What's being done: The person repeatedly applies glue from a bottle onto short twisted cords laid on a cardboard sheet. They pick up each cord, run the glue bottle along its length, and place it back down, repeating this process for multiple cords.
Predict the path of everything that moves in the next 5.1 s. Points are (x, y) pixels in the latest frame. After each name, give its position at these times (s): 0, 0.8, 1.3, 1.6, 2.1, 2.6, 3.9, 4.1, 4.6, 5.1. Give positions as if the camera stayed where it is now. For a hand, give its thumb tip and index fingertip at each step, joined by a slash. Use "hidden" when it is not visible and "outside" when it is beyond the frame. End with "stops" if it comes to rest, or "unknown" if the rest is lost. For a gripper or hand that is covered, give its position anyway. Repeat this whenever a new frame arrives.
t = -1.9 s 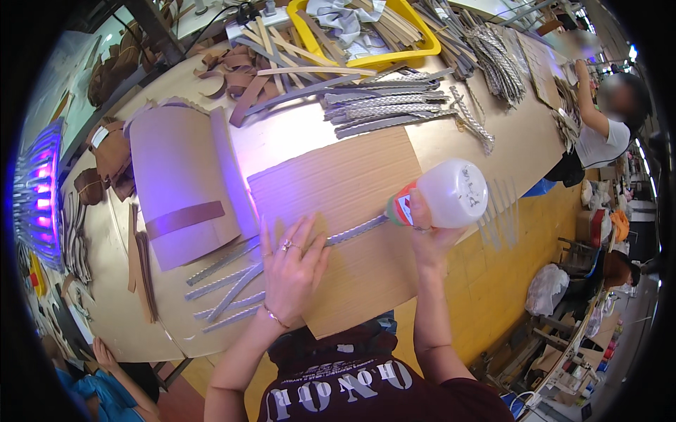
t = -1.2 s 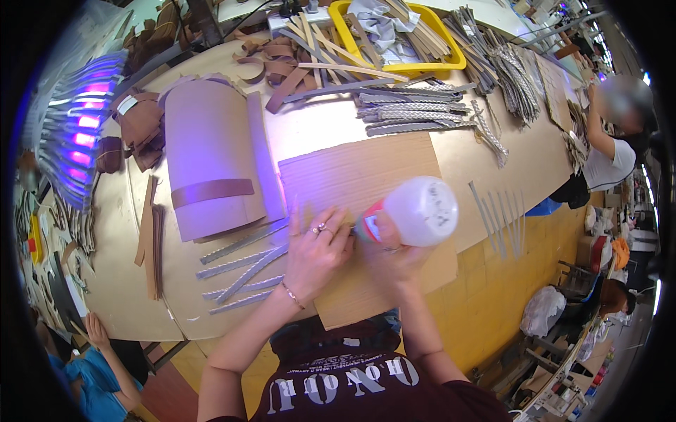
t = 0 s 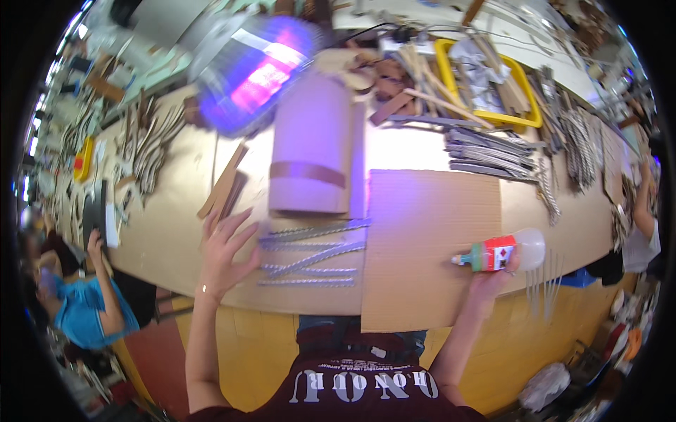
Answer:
glue bottle with red label: (501, 253) (489, 254) (499, 265) (522, 290) (535, 274) (528, 265) (510, 262) (510, 263) (506, 264) (464, 252)
short silver twisted cord: hidden hidden (446, 225) (438, 250) (444, 252) (440, 252) (439, 249) (430, 247) (422, 247) (412, 243)
left hand: (251, 245)/(254, 230) (455, 153)/(448, 147) (411, 225)/(419, 220) (398, 274)/(411, 258) (463, 303)/(465, 256) (464, 303)/(466, 256) (451, 294)/(455, 250) (419, 289)/(418, 245) (402, 280)/(401, 241) (405, 278)/(403, 240)
right hand: (519, 251)/(510, 237) (507, 252)/(496, 233) (517, 267)/(505, 245) (534, 296)/(531, 272) (527, 264)/(535, 264) (518, 251)/(525, 254) (501, 247)/(512, 248) (500, 249)/(510, 249) (495, 250)/(509, 249) (434, 239)/(444, 236)

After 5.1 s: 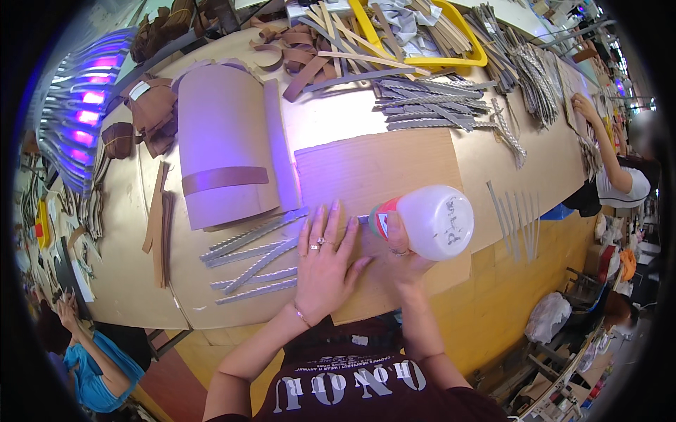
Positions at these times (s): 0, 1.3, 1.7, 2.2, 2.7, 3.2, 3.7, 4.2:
glue bottle with red label: (423, 223) (439, 220) (471, 225) (448, 213) (464, 204) (532, 200) (507, 188) (453, 193)
short silver twisted cord: (363, 219) (374, 222) (397, 212) (383, 218) (395, 212) (393, 215) (264, 261) hidden
left hand: (366, 259)/(352, 219) (356, 233)/(358, 216) (359, 236)/(361, 216) (354, 235)/(356, 221) (355, 235)/(358, 222) (354, 238)/(358, 229) (239, 294)/(236, 285) (237, 267)/(237, 251)
right hand: (384, 215)/(395, 209) (424, 218)/(440, 198) (481, 228)/(478, 203) (414, 206)/(432, 199) (434, 191)/(453, 185) (530, 190)/(532, 187) (523, 180)/(513, 172) (480, 186)/(461, 171)

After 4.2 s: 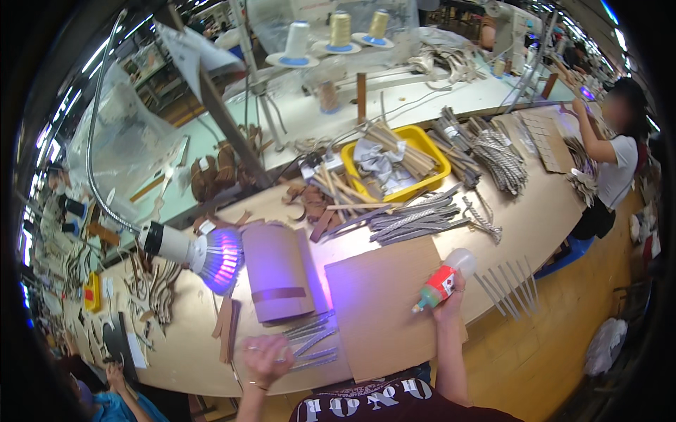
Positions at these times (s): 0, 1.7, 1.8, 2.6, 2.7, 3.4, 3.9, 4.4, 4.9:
glue bottle with red label: (444, 282) (464, 275) (464, 275) (450, 277) (461, 273) (389, 346) stops
right hand: (463, 270)/(448, 263) (450, 268)/(459, 268) (449, 269)/(458, 268) (427, 273)/(456, 261) (447, 267)/(472, 257) (396, 363)/(396, 330) (401, 363)/(402, 329) stops

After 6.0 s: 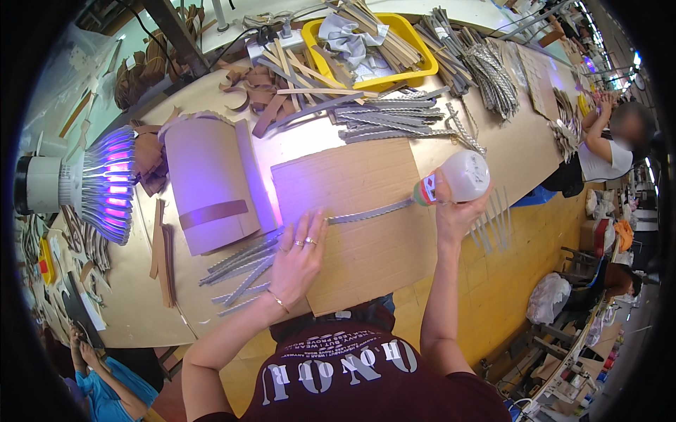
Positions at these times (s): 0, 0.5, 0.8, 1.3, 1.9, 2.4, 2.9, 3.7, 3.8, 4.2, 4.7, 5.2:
glue bottle with red label: (451, 180) (455, 195) (439, 194) (455, 195) (438, 194) (405, 196) (368, 195) (347, 194) (364, 196) (448, 204) (483, 210) (441, 205)
short silver twisted cord: (361, 215) (368, 205) (365, 205) (367, 205) (347, 207) (344, 209) (324, 208) (311, 204) (326, 208) (340, 209) (357, 216) (250, 260)
left hand: (314, 248)/(321, 222) (386, 245)/(372, 203) (386, 245)/(371, 204) (386, 243)/(371, 204) (326, 234)/(307, 196) (328, 234)/(314, 199) (315, 231)/(305, 199) (302, 230)/(302, 201) (303, 230)/(302, 199) (301, 227)/(298, 198) (342, 227)/(338, 216) (239, 282)/(229, 267)
right hand: (435, 173)/(475, 165) (437, 187)/(480, 180) (418, 189)/(464, 181) (439, 184)/(482, 183) (421, 187)/(462, 178) (378, 193)/(433, 177) (338, 195)/(392, 170) (315, 202)/(370, 167) (335, 201)/(389, 172) (432, 196)/(476, 190) (501, 204)/(490, 193) (464, 196)/(449, 188)

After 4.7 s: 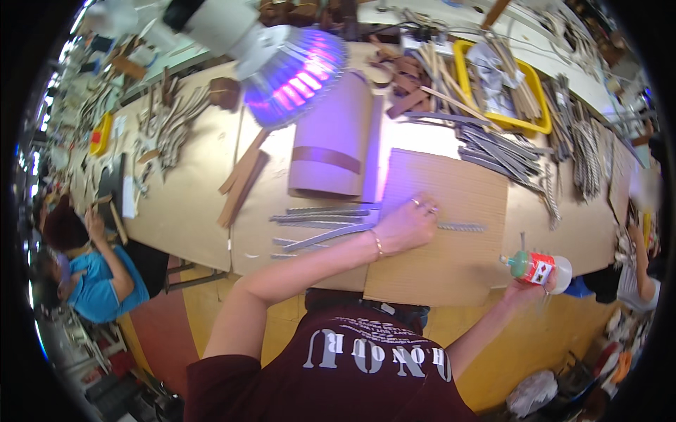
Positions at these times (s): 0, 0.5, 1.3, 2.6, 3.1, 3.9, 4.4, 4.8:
glue bottle with red label: (539, 270) (509, 249) (493, 245) (510, 187) (522, 191) stops
short silver twisted cord: (441, 226) (335, 218) hidden hidden hidden hidden hidden hidden
short silver twisted cord: hidden hidden (500, 145) (436, 194) (434, 214) (411, 217) stops
left hand: (424, 230)/(424, 218) (313, 233)/(313, 216) (483, 162)/(488, 158) (432, 249)/(437, 211) (416, 265)/(434, 233) (440, 259)/(442, 219) (434, 257)/(443, 221) (433, 253)/(448, 225)
right hand: (555, 271)/(550, 258) (530, 250)/(521, 237) (513, 247)/(497, 222) (498, 178)/(531, 172) (458, 202)/(463, 195) (463, 227)/(467, 230) stops

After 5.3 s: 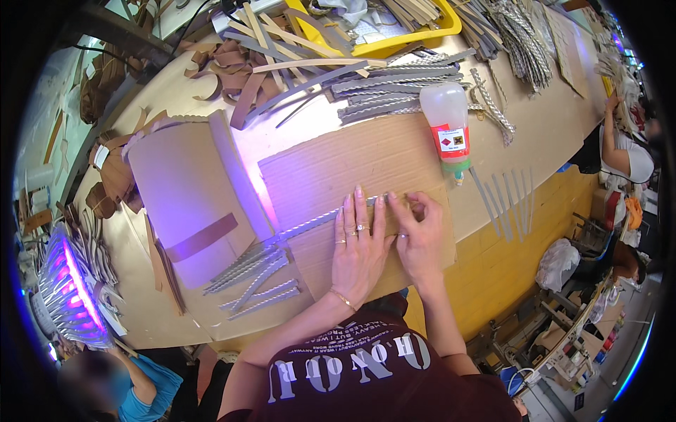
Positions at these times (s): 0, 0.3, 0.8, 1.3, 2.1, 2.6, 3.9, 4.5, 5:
glue bottle with red label: (449, 131) (449, 131) (449, 131) (449, 131) (487, 192) (467, 194) (351, 202) (453, 198) (444, 196)
short silver twisted cord: (330, 216) (328, 213) (335, 207) (339, 201) (372, 196) (366, 198) (417, 195) (350, 201) (347, 202)
right hand: (405, 216)/(394, 194) (409, 213)/(391, 192) (410, 211)/(391, 190) (462, 139)/(512, 125) (457, 183)/(473, 173) (434, 182)/(450, 179) (315, 211)/(336, 200) (421, 183)/(432, 181) (408, 185)/(420, 177)

